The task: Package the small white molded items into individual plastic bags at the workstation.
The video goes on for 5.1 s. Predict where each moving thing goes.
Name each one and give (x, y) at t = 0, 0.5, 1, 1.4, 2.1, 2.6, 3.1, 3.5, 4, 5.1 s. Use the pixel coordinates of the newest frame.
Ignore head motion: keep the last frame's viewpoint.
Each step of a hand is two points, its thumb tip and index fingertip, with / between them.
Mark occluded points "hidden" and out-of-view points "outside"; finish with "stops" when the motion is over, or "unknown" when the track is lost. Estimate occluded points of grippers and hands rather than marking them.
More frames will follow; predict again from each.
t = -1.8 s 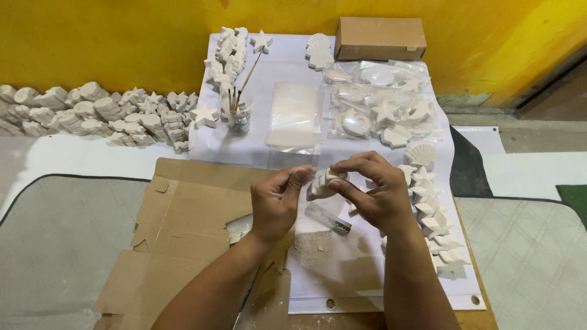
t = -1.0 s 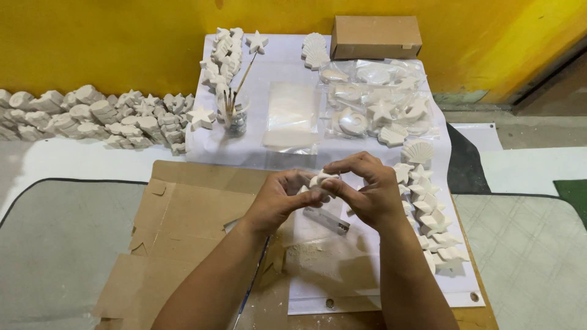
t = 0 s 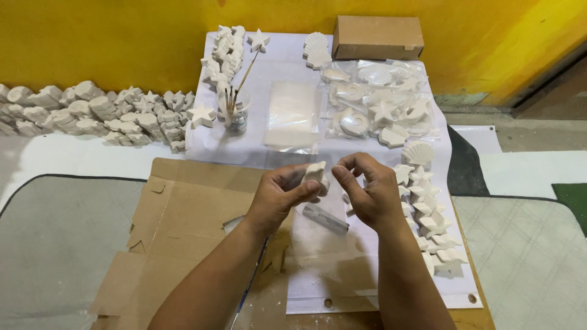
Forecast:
white plaster dolphin: (316, 178) (309, 173) (294, 195) (293, 206) (304, 195) (312, 182) (331, 182) (328, 204) (300, 177) (299, 185)
clear plastic bag: (323, 216) (314, 208) (294, 182) (297, 192) (323, 169) (338, 158) (352, 169) (334, 177) (294, 143) (292, 141)
left hand: (320, 185)/(321, 166) (303, 163)/(307, 156) (289, 159)/(291, 161) (299, 166)/(302, 171) (302, 177)/(287, 140) (296, 164)/(294, 168) (310, 168)/(312, 168) (337, 184)/(336, 181) (282, 152)/(292, 150) (293, 161)/(295, 165)
right hand: (335, 166)/(337, 172) (331, 160)/(327, 171) (288, 195)/(292, 184) (288, 194)/(294, 192) (309, 178)/(312, 180) (326, 164)/(333, 158) (336, 155)/(340, 158) (324, 164)/(334, 163) (302, 177)/(304, 167) (316, 163)/(312, 156)

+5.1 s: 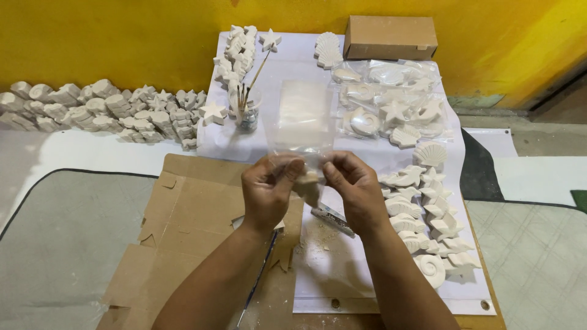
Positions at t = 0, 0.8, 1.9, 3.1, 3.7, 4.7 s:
white plaster dolphin: (307, 186) (307, 180) (323, 155) (320, 169) (324, 183) (323, 192)
clear plastic bag: (302, 142) (304, 143) (342, 118) (349, 161) (347, 167) (325, 173)
left hand: (302, 161)/(304, 166) (304, 161)/(307, 170) (312, 167)/(310, 156) (310, 166)/(307, 149) (319, 172)/(318, 153) (327, 172)/(328, 173)
right hand: (325, 164)/(321, 157) (311, 175)/(311, 174) (328, 163)/(331, 147) (331, 161)/(338, 155) (352, 155)/(372, 137) (343, 159)/(348, 157)

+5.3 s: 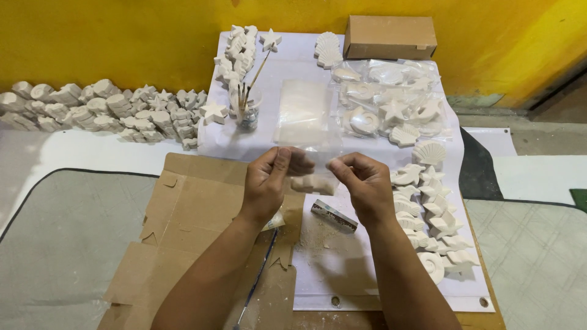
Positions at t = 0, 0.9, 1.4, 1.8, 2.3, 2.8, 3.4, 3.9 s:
white plaster dolphin: (312, 185) (303, 194) (316, 199) (310, 189) (314, 193) (306, 188) (311, 192) (308, 193)
clear plastic bag: (313, 160) (307, 167) (315, 174) (310, 169) (314, 171) (308, 169) (312, 172) (309, 179)
left hand: (288, 148)/(309, 154) (281, 148)/(297, 151) (304, 154)/(306, 155) (286, 143)/(288, 147) (308, 161)/(306, 159) (296, 149)/(298, 151) (295, 159)/(286, 140) (294, 168)/(297, 154)
right hand: (331, 160)/(331, 164) (320, 165)/(324, 169) (319, 163)/(318, 161) (326, 161)/(323, 161) (321, 163)/(331, 156) (314, 164)/(321, 158) (331, 161)/(336, 152) (330, 172)/(325, 161)

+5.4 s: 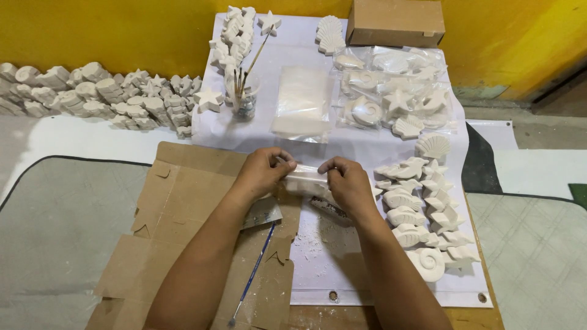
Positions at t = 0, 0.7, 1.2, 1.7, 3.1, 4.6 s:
white plaster dolphin: (306, 188) (304, 184) (310, 174) (309, 172) (353, 49) (362, 53)
clear plastic bag: (306, 180) (305, 181) (311, 165) (308, 163) (351, 48) (362, 52)
left hand: (293, 167)/(294, 163) (294, 177)/(291, 170) (297, 147)/(296, 148) (297, 145)/(298, 146) (271, 127)/(268, 126) (280, 132)/(274, 128)
right hand: (333, 175)/(319, 174) (316, 180)/(317, 178) (325, 149)/(320, 155) (322, 151)/(317, 155) (366, 43)/(371, 47) (317, 130)/(320, 133)

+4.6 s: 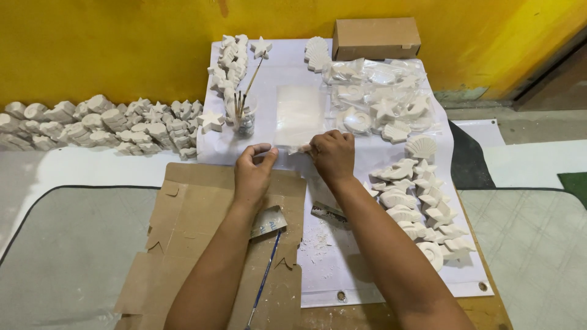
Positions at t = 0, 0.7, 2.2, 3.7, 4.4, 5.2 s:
clear plastic bag: (299, 121) (311, 180) (311, 204) (289, 190) (293, 192) (316, 217)
white plaster dolphin: (394, 171) (394, 171) (394, 171) (345, 138) (329, 157) (325, 162)
left hand: (275, 150)/(269, 146) (307, 166)/(307, 166) (309, 173)/(304, 175) (301, 176)/(293, 178) (305, 179)/(297, 180) (308, 172)/(308, 173)
right hand: (310, 145)/(313, 147) (316, 159)/(322, 157) (409, 188)/(403, 161) (338, 146)/(360, 126) (328, 164)/(328, 137) (321, 157)/(328, 139)

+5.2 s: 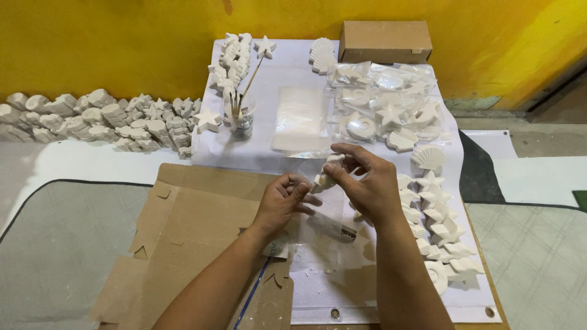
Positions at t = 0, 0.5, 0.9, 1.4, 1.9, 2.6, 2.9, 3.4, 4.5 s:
clear plastic bag: (316, 229) (321, 224) (322, 225) (318, 214) (319, 213) (320, 211) (319, 216) (321, 221) (321, 214)
white plaster dolphin: (328, 172) (321, 177) (319, 178) (304, 168) (300, 163) (296, 166) (298, 170) (300, 172) (306, 172)
left hand: (310, 182)/(310, 182) (317, 190)/(317, 178) (319, 193)/(319, 181) (311, 183)/(308, 171) (307, 176)/(303, 164) (296, 168)/(300, 160) (303, 172)/(302, 162) (307, 174)/(305, 162) (310, 178)/(311, 167)
right hand: (324, 167)/(333, 148) (326, 159)/(328, 151) (321, 164)/(323, 153) (328, 162)/(327, 148) (321, 177)/(320, 156) (321, 172)/(314, 157) (316, 181)/(309, 162) (316, 189)/(315, 182) (323, 179)/(320, 178)

